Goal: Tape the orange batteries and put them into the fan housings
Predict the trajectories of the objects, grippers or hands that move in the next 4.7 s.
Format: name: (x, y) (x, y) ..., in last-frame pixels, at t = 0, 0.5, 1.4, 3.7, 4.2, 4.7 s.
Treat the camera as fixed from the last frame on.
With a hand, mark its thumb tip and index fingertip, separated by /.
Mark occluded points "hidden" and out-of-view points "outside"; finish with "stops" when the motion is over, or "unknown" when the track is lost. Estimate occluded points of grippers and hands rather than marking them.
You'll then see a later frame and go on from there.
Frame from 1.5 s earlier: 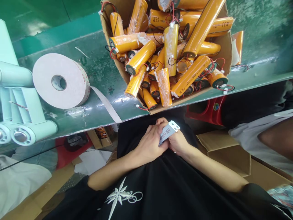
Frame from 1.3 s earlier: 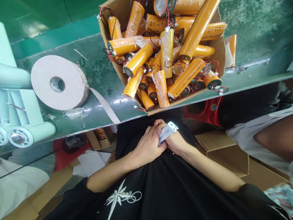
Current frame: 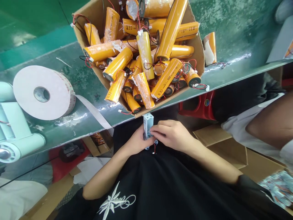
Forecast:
light blue fan housing: (149, 130) (149, 129) (149, 131) (222, 6) stops
orange battery: (210, 49) (210, 49) (214, 43) hidden (183, 108) (155, 127)
left hand: (155, 138)/(154, 131) (155, 137)/(152, 132) (154, 135)/(152, 126) outside unknown
right hand: (152, 131)/(150, 133) (161, 139)/(159, 142) (215, 64)/(212, 56) unknown

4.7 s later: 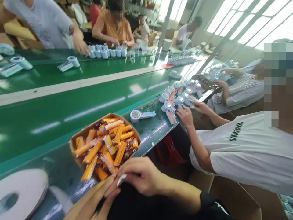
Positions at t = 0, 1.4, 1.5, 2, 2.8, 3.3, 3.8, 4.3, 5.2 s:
orange battery: (114, 182) (122, 172) (122, 172) (123, 172) (123, 173) (124, 171) (124, 171) (122, 174) (113, 190)
white tape scrap: (122, 179) (159, 142) (159, 145) (157, 142) (162, 148) (157, 148) (161, 143) (176, 164) hidden
left hand: (111, 184)/(114, 177) (118, 177)/(117, 171) (117, 177)/(117, 171) (118, 178)/(118, 171) (119, 178)/(119, 171) (120, 177)/(120, 171) (119, 179)/(119, 171) (118, 180)/(117, 175) (111, 199)/(105, 197)
right hand: (121, 181)/(116, 184) (158, 144)/(158, 139) (157, 147)/(159, 134) (161, 141)/(156, 136) (162, 144)/(161, 141) (157, 148)/(161, 133) (160, 148)/(158, 142) (165, 156)/(167, 156) (115, 205)/(114, 174)

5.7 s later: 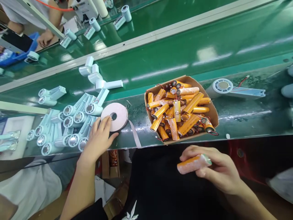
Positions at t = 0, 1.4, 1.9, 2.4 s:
white tape roll: (114, 117) (120, 116) (142, 120) (116, 126)
orange battery: (194, 164) (274, 171) (224, 150) outside
left hand: (114, 131)/(114, 120) (125, 138)/(130, 128) (135, 138)/(148, 132) (123, 143)/(122, 124)
right hand: (196, 174)/(188, 156) (284, 189)/(255, 165) (191, 149)/(191, 152) unknown

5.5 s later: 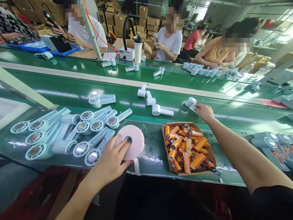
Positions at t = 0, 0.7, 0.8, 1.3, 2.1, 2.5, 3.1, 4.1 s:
white tape roll: (130, 142) (148, 135) (152, 133) (158, 138) (171, 141) (181, 145) (142, 128) (142, 128)
light blue fan housing: (184, 105) (213, 107) stops
light blue fan housing: (161, 111) (161, 111) (161, 111) (161, 111) (161, 111) (161, 111) (187, 111) (195, 113)
orange battery: hidden hidden hidden (197, 137) (199, 144) (211, 143) (229, 122) (199, 113)

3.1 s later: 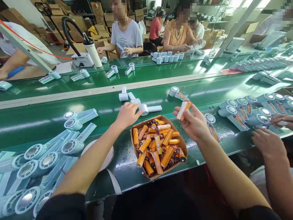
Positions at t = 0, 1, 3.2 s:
light blue fan housing: (149, 109) (160, 109) (171, 105)
orange battery: (184, 110) (167, 104) (176, 106)
left hand: (139, 113)/(138, 111) (160, 104)/(160, 105) (172, 99)/(172, 98)
right hand: (184, 110)/(184, 103) (166, 106)/(164, 103) (175, 106)/(175, 106)

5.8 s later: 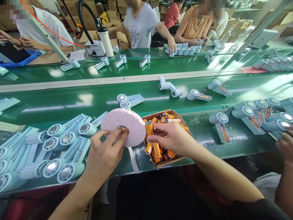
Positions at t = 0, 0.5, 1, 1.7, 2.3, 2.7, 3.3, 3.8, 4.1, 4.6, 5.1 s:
white tape roll: (123, 128) (115, 137) (147, 135) (106, 136) (104, 134) stops
light blue fan housing: (176, 91) (176, 91) (176, 91) (176, 91) (191, 86) (198, 83) (196, 93) (189, 107) (192, 107) (191, 104) (181, 90)
orange battery: (149, 129) (198, 114) (194, 124) (261, 110) (250, 154) (223, 149) (217, 141) (201, 95) (197, 104) hidden hidden
left hand: (118, 141)/(129, 131) (128, 148)/(125, 137) (150, 147)/(155, 138) (109, 152)/(112, 138) (199, 89)/(192, 85) (195, 94)/(198, 89) (186, 100)/(189, 96) (184, 106)/(185, 107) (192, 107)/(190, 105) (197, 104)/(194, 101) (163, 103)/(158, 98)
right hand: (147, 137)/(152, 139) (189, 115)/(187, 108) (193, 125)/(189, 118) (263, 107)/(255, 105) (252, 152)/(251, 143) (229, 153)/(223, 139) (219, 141)/(217, 129) (200, 95)/(200, 91) (198, 106)/(194, 102) (192, 110)/(189, 108) (184, 94)/(181, 93)

